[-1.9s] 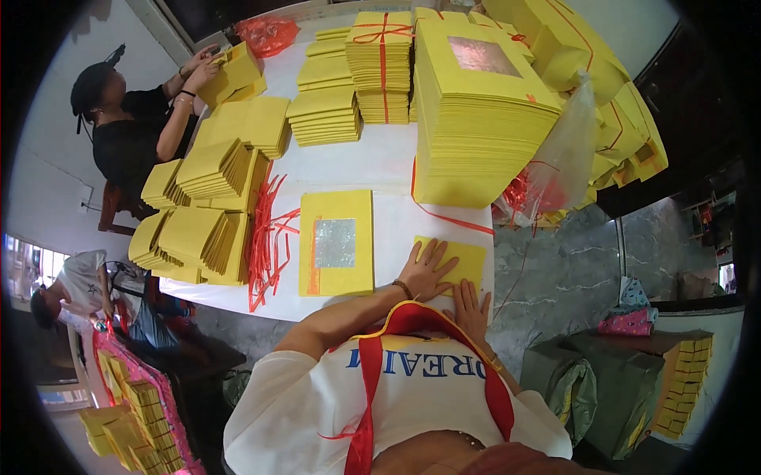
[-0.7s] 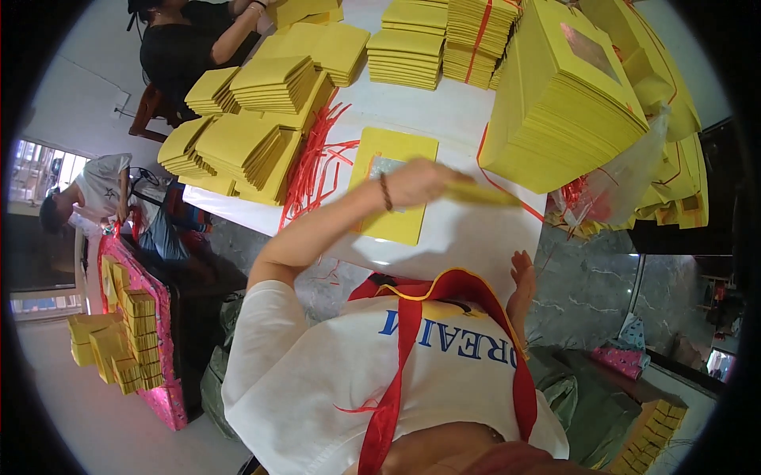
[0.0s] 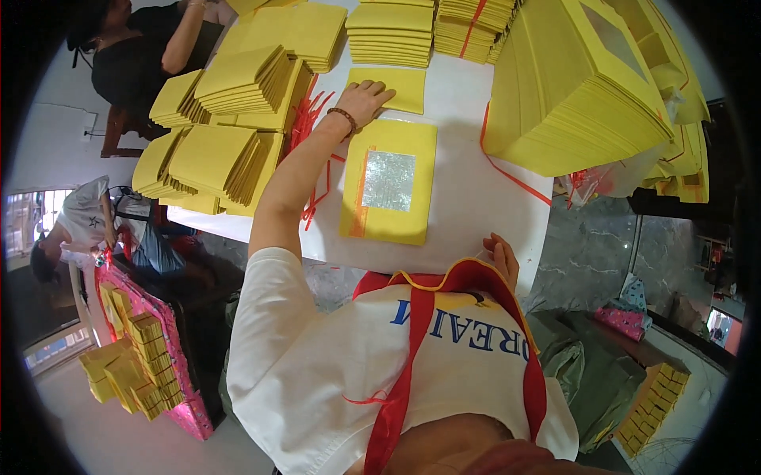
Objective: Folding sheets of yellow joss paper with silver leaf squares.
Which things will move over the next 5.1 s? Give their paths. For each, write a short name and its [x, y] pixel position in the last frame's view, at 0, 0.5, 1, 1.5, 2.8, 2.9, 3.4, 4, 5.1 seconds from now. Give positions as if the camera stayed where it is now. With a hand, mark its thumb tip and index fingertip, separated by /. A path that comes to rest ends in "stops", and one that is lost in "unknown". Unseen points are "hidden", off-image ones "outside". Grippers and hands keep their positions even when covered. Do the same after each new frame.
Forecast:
folded yellow joss paper bundle: [386, 90] [384, 92] [380, 105] [380, 105] hidden hidden hidden hidden hidden
stack of yellow joss paper with silver squares: [389, 180] [389, 180] [388, 182] [437, 198] stops
left hand: [383, 106]/[391, 93] [377, 97]/[381, 82] [349, 179]/[336, 161] [395, 201]/[393, 182] [379, 204]/[385, 188] [379, 222]/[387, 207] [400, 249]/[408, 234] [399, 234]/[399, 228] [397, 241]/[398, 234]
right hand: [502, 245]/[492, 237] [455, 210]/[450, 200] [435, 187]/[432, 175] [481, 203]/[477, 191] [481, 208]/[482, 191] [477, 220]/[480, 202] [465, 233]/[461, 226] [465, 251]/[461, 228] [462, 246]/[461, 226]

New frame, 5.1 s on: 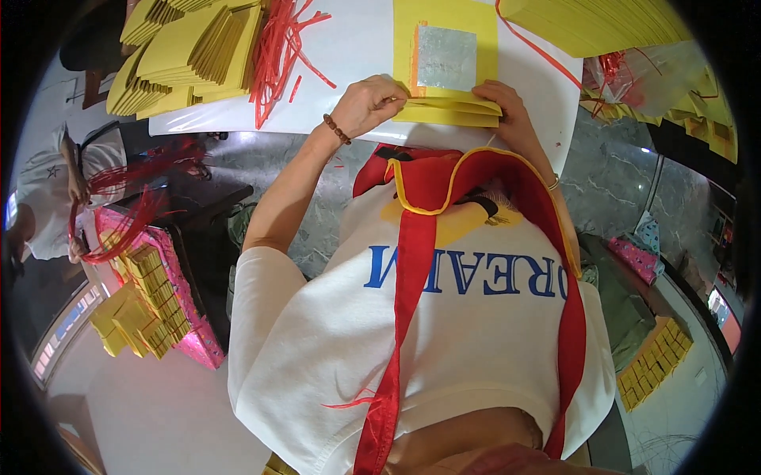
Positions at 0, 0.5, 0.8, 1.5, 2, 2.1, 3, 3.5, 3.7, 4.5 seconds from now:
left hand: [399, 104]/[400, 98] [405, 109]/[414, 90] [403, 124]/[417, 100] [400, 114]/[422, 92] [411, 84]/[409, 80] [413, 87]/[411, 78] [366, 89]/[366, 68] [407, 85]/[407, 82] [413, 80]/[415, 81] [404, 93]/[407, 95]
right hand: [478, 117]/[477, 91] [482, 109]/[479, 90] [484, 98]/[482, 87] [485, 95]/[482, 87] [486, 103]/[484, 84] [486, 101]/[484, 85] [484, 85]/[479, 78] [478, 93]/[478, 74] [487, 95]/[487, 74] [479, 94]/[485, 72]

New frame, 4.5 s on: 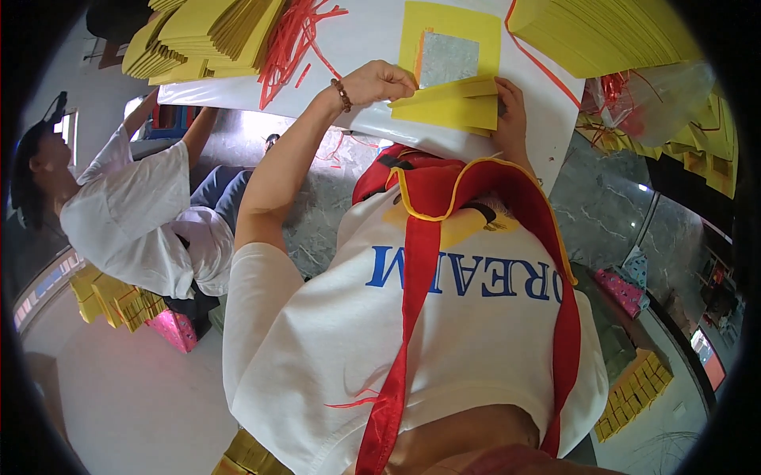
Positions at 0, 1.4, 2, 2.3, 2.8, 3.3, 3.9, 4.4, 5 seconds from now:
folded yellow joss paper bundle: [447, 85] [454, 85] [454, 84] [453, 82] [455, 78] [451, 85] [451, 85] [450, 80] [454, 68]
left hand: [408, 93]/[411, 96] [410, 113]/[424, 99] [409, 117]/[424, 103] [405, 120]/[419, 98] [405, 90]/[407, 85] [407, 118]/[422, 102] [405, 110]/[414, 100] [412, 97]/[413, 70] [402, 85]/[420, 71]

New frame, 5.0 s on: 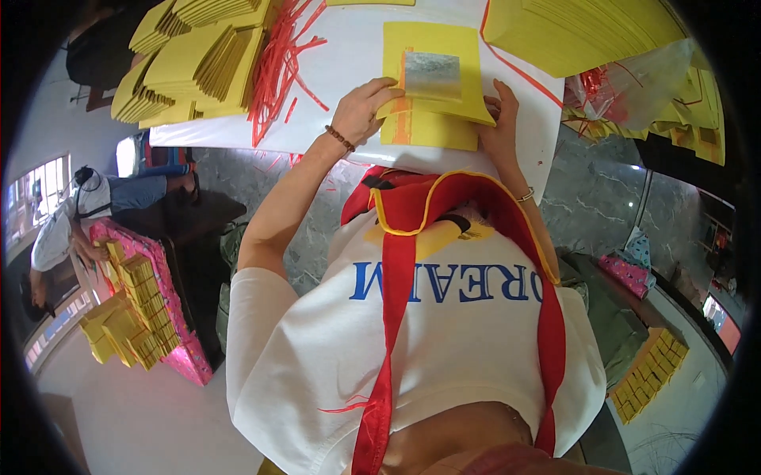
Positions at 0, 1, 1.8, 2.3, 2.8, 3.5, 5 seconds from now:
folded yellow joss paper bundle: [434, 85] [428, 86] [427, 90] [425, 89] [426, 93] [422, 85] outside
left hand: [386, 109]/[402, 94] [392, 102]/[391, 100] [388, 102]/[372, 79] [445, 112]/[451, 83] [435, 110]/[449, 85] [425, 131]/[432, 92] [365, 4]/outside
right hand: [467, 111]/[491, 82] [465, 101]/[473, 86] [460, 106]/[467, 92] [457, 105]/[466, 91] [426, 142]/[438, 109] unknown

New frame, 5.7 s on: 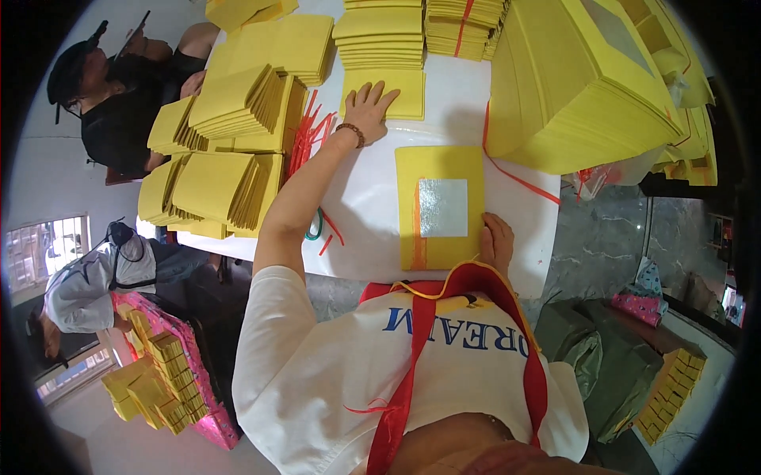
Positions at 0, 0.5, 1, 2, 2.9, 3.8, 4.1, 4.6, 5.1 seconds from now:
folded yellow joss paper bundle: [383, 93] [382, 99] [384, 113] stops
folded yellow joss paper bundle: hidden hidden hidden [444, 231] [443, 229] [447, 223] [448, 217] [447, 220] [442, 212]
left hand: [380, 117]/[395, 91] [378, 135]/[397, 103] [407, 221]/[395, 189] [421, 253]/[421, 248] [419, 238]/[419, 238] [412, 244]/[421, 225] [397, 229]/[423, 218] [409, 240]/[405, 235] [410, 212]/[399, 214]
right hand: [487, 231]/[487, 217] [481, 238]/[485, 222] [506, 214]/[495, 203] [489, 239]/[474, 233] [472, 244]/[471, 227] [477, 233]/[476, 221] [482, 234]/[484, 217] [475, 245]/[474, 233] [474, 227]/[481, 204]

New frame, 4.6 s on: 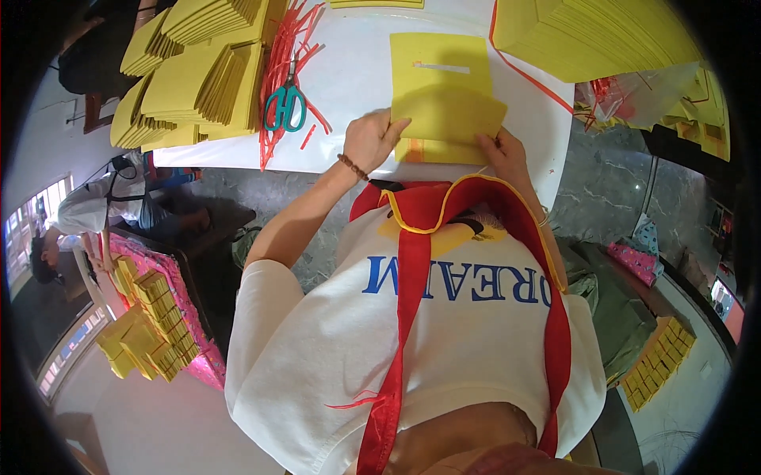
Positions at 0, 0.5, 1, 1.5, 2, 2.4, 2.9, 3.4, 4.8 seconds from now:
folded yellow joss paper bundle: [447, 109] [441, 103] [440, 102] [440, 105] [438, 102] [435, 94] outside outside hidden
left hand: [402, 126]/[399, 123] [404, 101]/[392, 105] [425, 95]/[418, 66] [457, 131]/[460, 97] [445, 141]/[456, 116] [434, 115]/[456, 95] outside [371, 2]/outside [408, 159]/[418, 137]
right hand: [479, 140]/[478, 128] [477, 120]/[486, 98] [476, 120]/[486, 99] [472, 134]/[487, 109] [449, 162]/[458, 130] [515, 136]/[511, 117] [502, 143]/[498, 130] [500, 145]/[497, 132] [495, 138]/[478, 125]

